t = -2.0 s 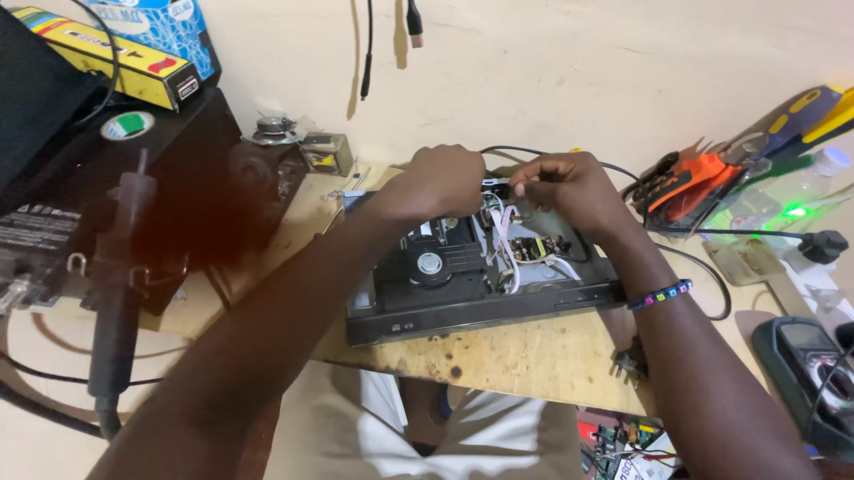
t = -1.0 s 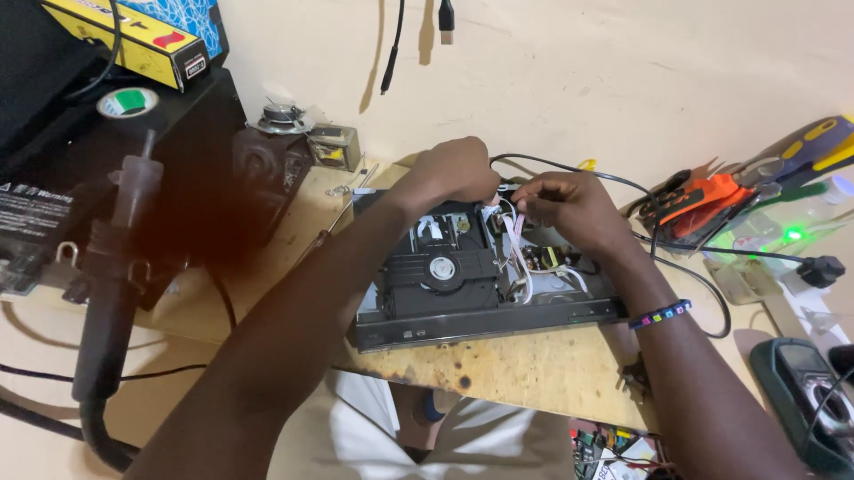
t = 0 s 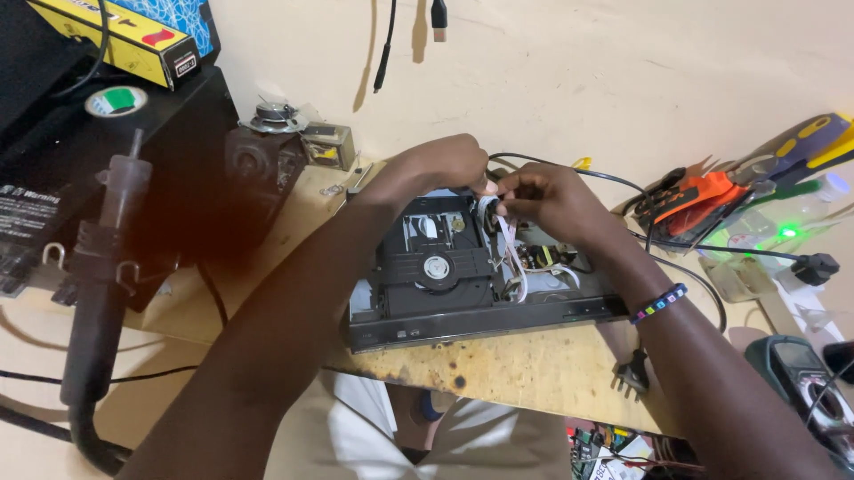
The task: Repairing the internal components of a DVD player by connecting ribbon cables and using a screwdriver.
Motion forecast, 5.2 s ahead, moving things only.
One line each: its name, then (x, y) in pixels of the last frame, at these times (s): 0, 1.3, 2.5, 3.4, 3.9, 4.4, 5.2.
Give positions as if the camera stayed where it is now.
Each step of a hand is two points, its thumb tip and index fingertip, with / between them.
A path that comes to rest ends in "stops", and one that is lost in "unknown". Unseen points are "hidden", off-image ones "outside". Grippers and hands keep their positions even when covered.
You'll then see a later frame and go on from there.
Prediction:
right hand: (504, 221)/(493, 205) (494, 207)/(494, 209) (498, 214)/(499, 212) (493, 215)/(494, 215) stops

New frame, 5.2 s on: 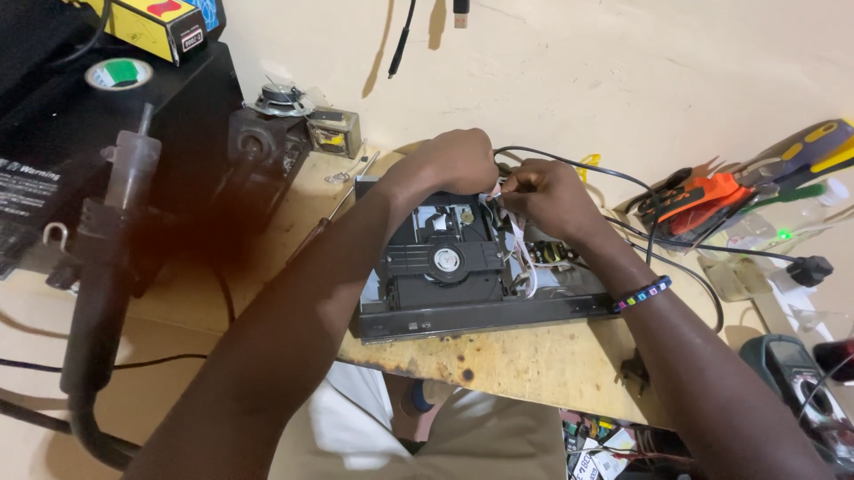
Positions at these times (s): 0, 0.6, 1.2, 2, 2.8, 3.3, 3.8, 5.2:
left hand: (489, 172)/(475, 179) (489, 191)/(499, 191) (487, 190)/(504, 188) (495, 185)/(512, 196) (506, 184)/(516, 195) (512, 190)/(516, 193) (510, 187)/(515, 193) (510, 189)/(513, 186)
right hand: (499, 202)/(502, 202) (507, 201)/(506, 201) (508, 205)/(511, 205) (516, 189)/(516, 189) (516, 194)/(514, 194) (517, 190)/(515, 193) (518, 193)/(516, 194) (512, 198)/(514, 194)

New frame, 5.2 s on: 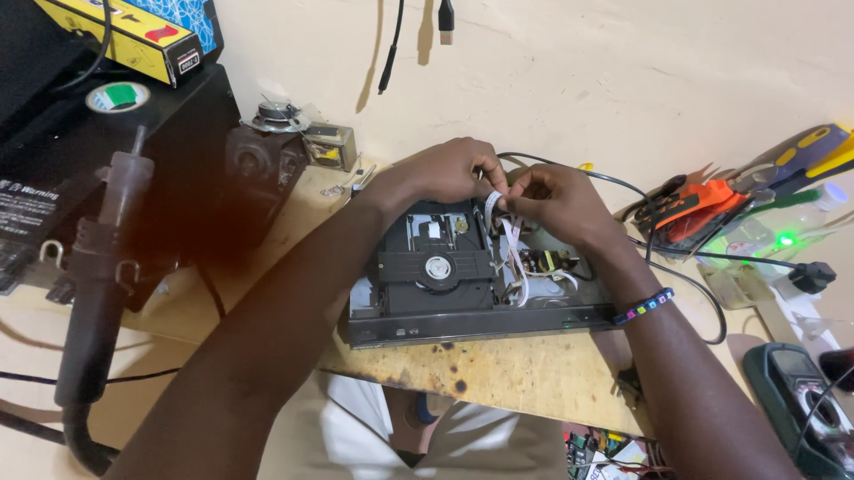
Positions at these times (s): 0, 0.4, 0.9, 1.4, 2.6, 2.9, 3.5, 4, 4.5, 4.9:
left hand: (502, 199)/(505, 196) (499, 195)/(509, 195) (495, 198)/(498, 192) (490, 180)/(496, 194) (488, 191)/(478, 195) (486, 193)/(476, 195) (487, 196)/(477, 197) stops
right hand: (503, 208)/(506, 204) (505, 206)/(507, 207) (506, 213)/(502, 201) (505, 206)/(498, 193) (498, 207)/(489, 201) (503, 209)/(490, 198) (504, 211)/(494, 200) (500, 207)/(501, 201) (501, 202)/(487, 195) (500, 203)/(483, 192)

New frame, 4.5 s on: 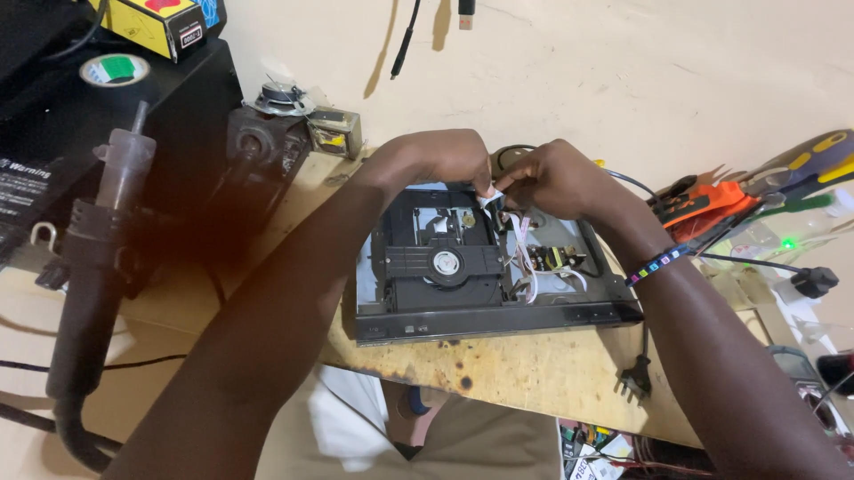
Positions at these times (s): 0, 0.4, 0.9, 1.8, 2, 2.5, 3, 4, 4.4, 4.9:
left hand: (498, 192)/(486, 193) (502, 195)/(489, 191) (496, 195)/(492, 193) (481, 192)/(500, 197) (480, 191)/(500, 198) (482, 186)/(495, 199) (483, 180)/(486, 198) (498, 198)/(490, 197) (498, 188)/(488, 183) (502, 192)/(494, 188)

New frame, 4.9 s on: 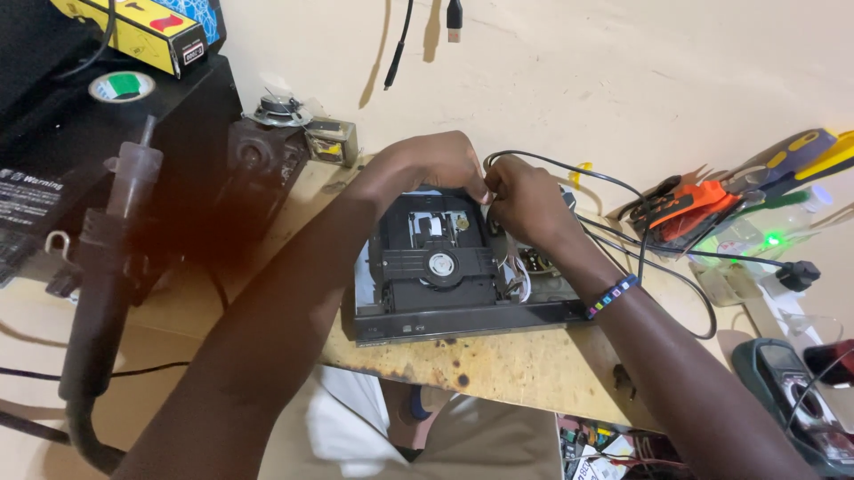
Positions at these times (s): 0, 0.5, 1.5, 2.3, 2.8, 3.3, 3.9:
left hand: (493, 195)/(486, 192) (493, 201)/(485, 193) (482, 193)/(481, 192) (486, 186)/(492, 194) (484, 194)/(489, 201) (486, 193)/(490, 205) (484, 195)/(479, 209)
right hand: (498, 207)/(491, 191) (488, 205)/(490, 191) (523, 195)/(508, 187) (508, 202)/(496, 203) (511, 208)/(492, 209) stops

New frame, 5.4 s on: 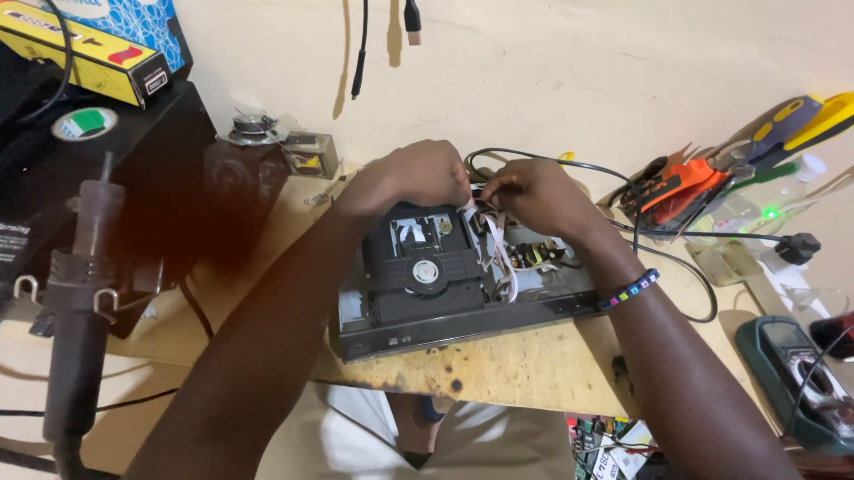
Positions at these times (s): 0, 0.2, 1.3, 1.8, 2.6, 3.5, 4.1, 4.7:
left hand: (468, 194)/(462, 207) (471, 204)/(460, 210) (476, 197)/(457, 204) (469, 175)/(456, 190) (458, 160)/(447, 177) (456, 188)/(442, 201) (469, 180)/(434, 202) (473, 175)/(444, 187)
right hand: (495, 204)/(484, 202) (494, 203)/(484, 201) (487, 202)/(476, 196) (492, 188)/(483, 187) (520, 194)/(527, 190) (533, 204)/(545, 196) (541, 177)/(544, 194) (542, 170)/(546, 189)

